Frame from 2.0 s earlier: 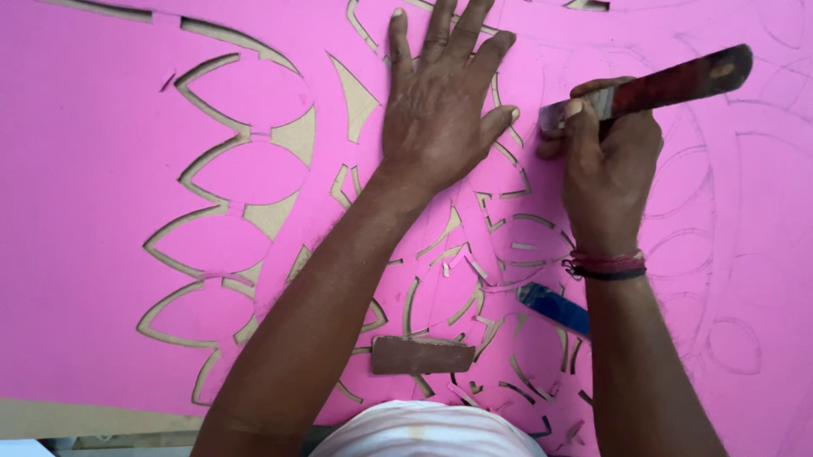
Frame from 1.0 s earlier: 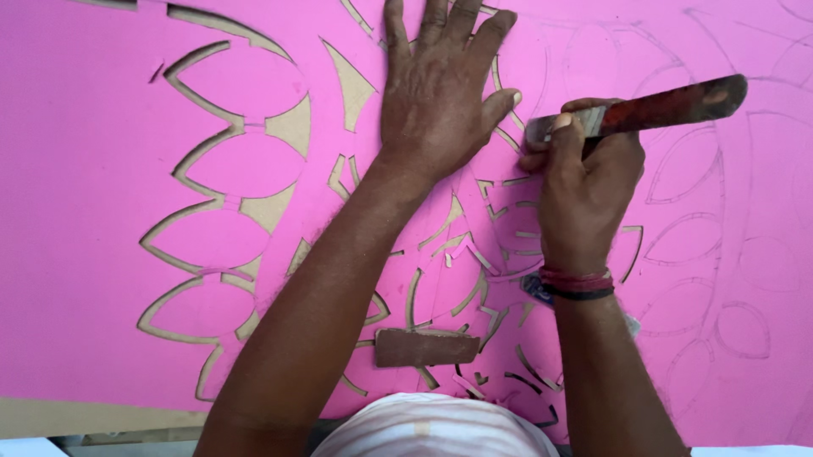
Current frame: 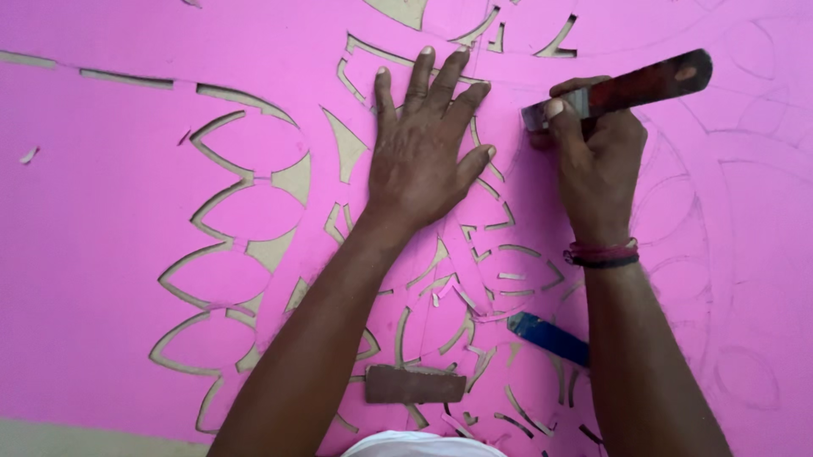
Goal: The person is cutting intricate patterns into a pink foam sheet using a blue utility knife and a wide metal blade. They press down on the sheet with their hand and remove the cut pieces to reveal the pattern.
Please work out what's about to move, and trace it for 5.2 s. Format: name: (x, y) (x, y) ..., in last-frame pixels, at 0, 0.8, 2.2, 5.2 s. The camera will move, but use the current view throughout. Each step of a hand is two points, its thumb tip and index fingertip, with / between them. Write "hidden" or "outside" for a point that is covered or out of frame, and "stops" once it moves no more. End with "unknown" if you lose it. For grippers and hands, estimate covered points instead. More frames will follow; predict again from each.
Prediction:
wide metal blade with dark red handle: (617, 93) (583, 63) (614, 171) outside
left hand: (491, 152)/(481, 84) (492, 155)/(478, 86) (488, 144)/(473, 77) (525, 141)/(520, 77)
right hand: (557, 99)/(556, 95) (551, 83)/(546, 87) (553, 167)/(549, 166) outside

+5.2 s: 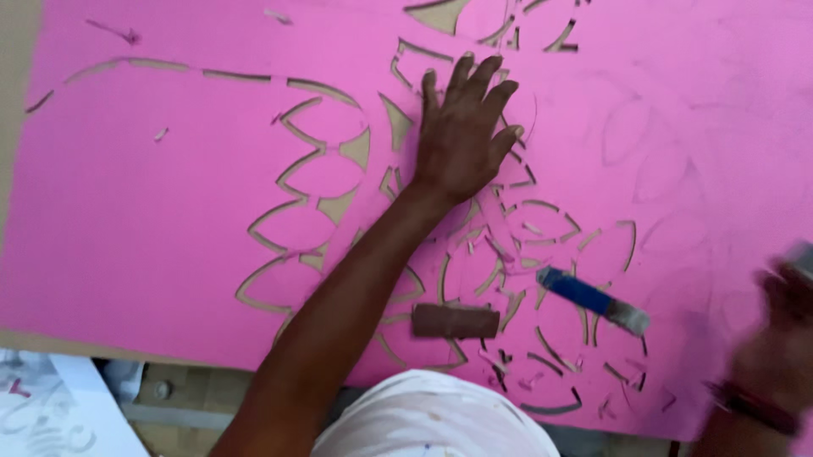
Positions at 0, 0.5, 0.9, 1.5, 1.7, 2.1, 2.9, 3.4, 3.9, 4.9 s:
wide metal blade with dark red handle: (802, 259) (622, 74) (603, 62) (579, 50) (581, 45) (589, 54) (592, 77) (595, 96) (592, 113) (584, 137)
left hand: (513, 138)/(506, 89) (509, 127)/(500, 71) stops
right hand: (778, 260)/(808, 252) (579, 73)/(577, 73) (562, 66)/(558, 70) (549, 66)/(546, 64) (552, 68)/(545, 72) (556, 74)/(548, 79) (552, 93)/(550, 94) (549, 105)/(548, 109) (546, 118)/(543, 124) (541, 140)/(537, 140)

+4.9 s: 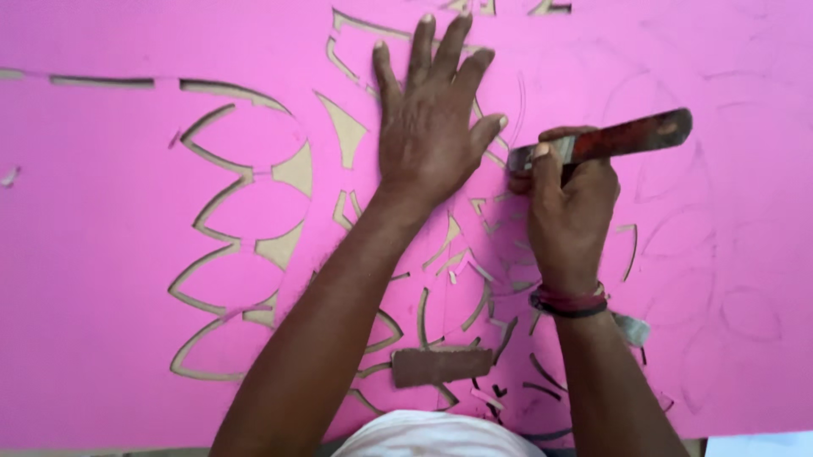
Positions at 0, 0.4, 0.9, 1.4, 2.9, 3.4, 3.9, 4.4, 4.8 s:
wide metal blade with dark red handle: (601, 142) (654, 76) (627, 29) (608, 1) (686, 95) (627, 17) (628, 31) (619, 11) (585, 17)
left hand: (502, 124)/(484, 53) (503, 118)/(487, 44) (505, 112)/(488, 36) (503, 115)/(486, 40) (499, 117)/(481, 46) (498, 112)/(482, 39) (497, 111)/(479, 34) stops
right hand: (548, 146)/(540, 145) (593, 64)/(587, 61) (567, 37)/(562, 33) (564, 40)/(557, 43) (632, 77)/(628, 69) (572, 30)/(571, 29) (576, 45)/(570, 45) (559, 53)/(552, 44) (541, 53)/(528, 41)

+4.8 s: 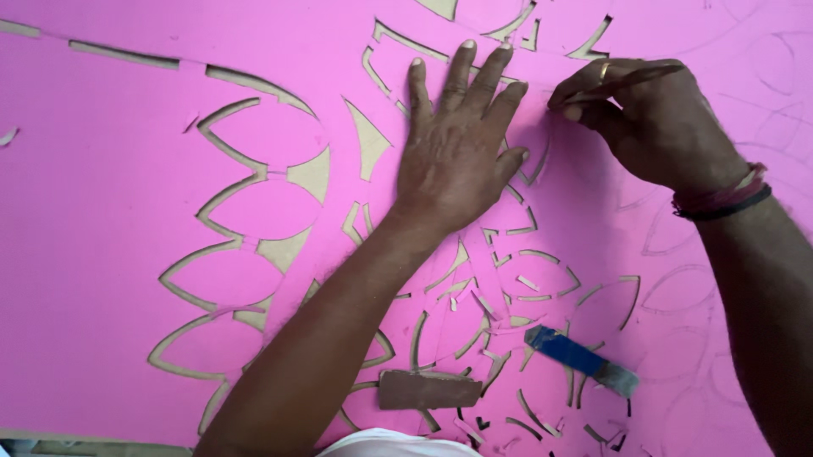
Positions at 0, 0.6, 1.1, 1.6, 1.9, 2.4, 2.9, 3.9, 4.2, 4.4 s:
wide metal blade with dark red handle: (619, 85) (590, 116) (591, 103) (636, 103) (636, 97) (705, 130) (695, 143) (680, 160) stops
thin pink foam cut-out strip: (544, 152) (544, 152) (544, 152) (544, 152) (544, 152) (554, 110) (566, 64) hidden hidden hidden
left hand: (524, 159)/(518, 85) (524, 163)/(520, 87) (523, 162)/(518, 92) (519, 163)/(518, 100) (527, 172)/(537, 106) (562, 179)/(570, 133) (564, 66)/(548, 63) (549, 157)/(559, 153) (541, 187)/(551, 184) (565, 316)/(578, 313)
right hand: (573, 112)/(562, 100) (591, 119)/(553, 104) (584, 108)/(568, 103) (580, 129)/(578, 126) (582, 112)/(580, 111) (635, 128)/(628, 128) (630, 138)/(636, 122) (624, 148)/(630, 135) (626, 149)/(629, 138) (629, 153)/(626, 144)

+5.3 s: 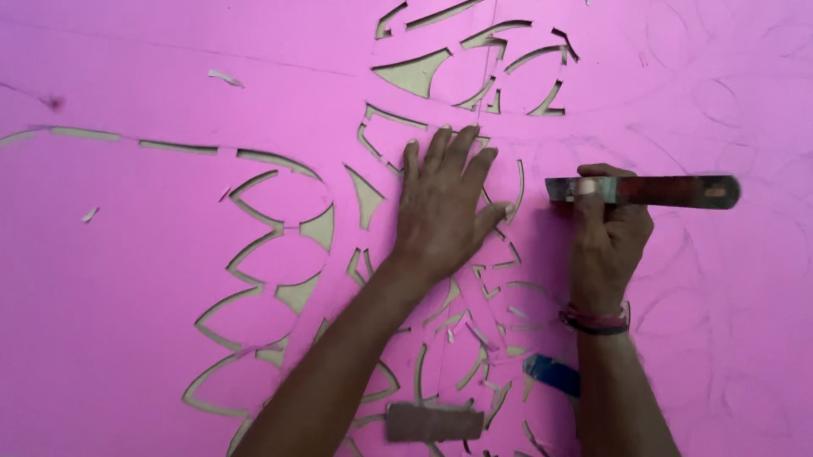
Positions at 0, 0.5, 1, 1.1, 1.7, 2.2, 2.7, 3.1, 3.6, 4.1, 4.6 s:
wide metal blade with dark red handle: (643, 190) (646, 140) (663, 168) (665, 168) (657, 143) (587, 86) (582, 81) (565, 70) (550, 56) (562, 67) (552, 70)
left hand: (505, 209)/(487, 151) (509, 215)/(486, 149) (401, 133)/(394, 89) (381, 125)/(374, 72) (507, 191)/(481, 120) (504, 185)/(475, 117) (505, 184)/(475, 117) (504, 184)/(474, 117) (505, 186)/(473, 116) (504, 182)/(470, 113) (508, 177)/(470, 110)
right hand: (584, 178)/(580, 173) (581, 133)/(576, 135) (612, 148)/(607, 144) (617, 148)/(611, 143) (588, 132)/(587, 137) (537, 101)/(540, 99) (533, 99)/(537, 96) (531, 100)/(527, 85) (527, 95)/(525, 88) (521, 92)/(523, 87) (521, 88)/(521, 91)

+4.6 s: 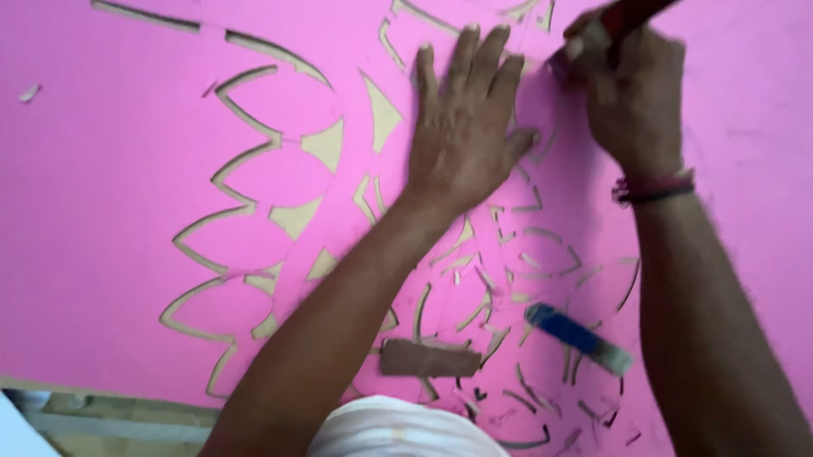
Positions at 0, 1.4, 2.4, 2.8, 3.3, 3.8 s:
wide metal blade with dark red handle: (615, 20) (627, 18) (655, 34) (642, 19) (634, 17) (673, 69)
right hand: (575, 36)/(574, 41) (589, 54)/(578, 58) (594, 50)/(597, 43) (591, 43)/(591, 45) (598, 56)/(590, 69) (609, 76)/(609, 72)

